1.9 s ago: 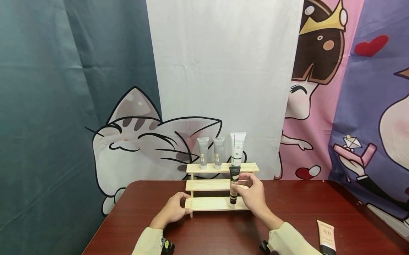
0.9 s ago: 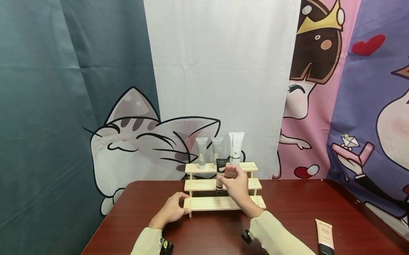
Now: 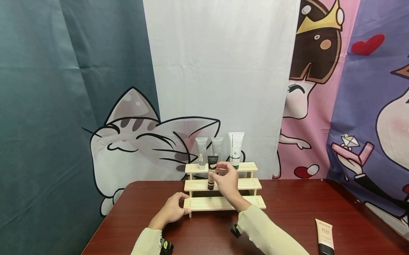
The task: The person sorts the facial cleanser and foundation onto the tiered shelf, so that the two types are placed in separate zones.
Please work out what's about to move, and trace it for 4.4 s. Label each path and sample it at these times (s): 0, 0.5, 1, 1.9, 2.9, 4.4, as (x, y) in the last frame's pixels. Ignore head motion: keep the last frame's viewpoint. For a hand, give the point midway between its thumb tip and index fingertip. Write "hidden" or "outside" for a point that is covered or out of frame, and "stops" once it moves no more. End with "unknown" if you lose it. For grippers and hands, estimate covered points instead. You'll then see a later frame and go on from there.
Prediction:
slim black and tan foundation tube: (212, 173) (207, 171) (203, 172) stops
right hand: (212, 170) (207, 168) (204, 169) (202, 170) (201, 171) (221, 173)

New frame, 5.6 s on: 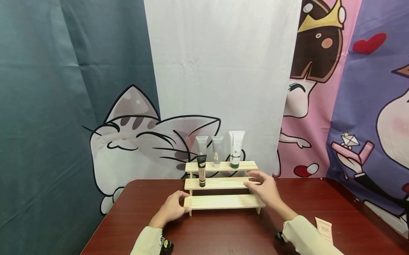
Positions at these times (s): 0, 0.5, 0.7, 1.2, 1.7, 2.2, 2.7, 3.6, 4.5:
right hand: (245, 180) (256, 185) (259, 187) (271, 193) (284, 198) (297, 203) (310, 209) (317, 217) (320, 223)

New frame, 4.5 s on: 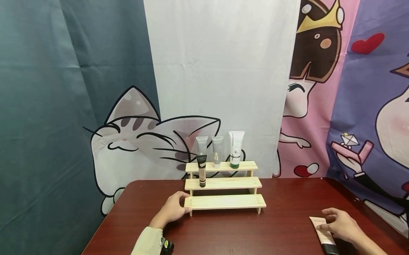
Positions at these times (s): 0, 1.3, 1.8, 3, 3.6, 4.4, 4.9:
peach BB cream tube with black cap: (325, 236) (311, 220) (302, 213) (280, 197) (270, 188) (252, 184) (243, 179)
right hand: (320, 222) (308, 207) (300, 200) (282, 187) (273, 181) (255, 175) (246, 170)

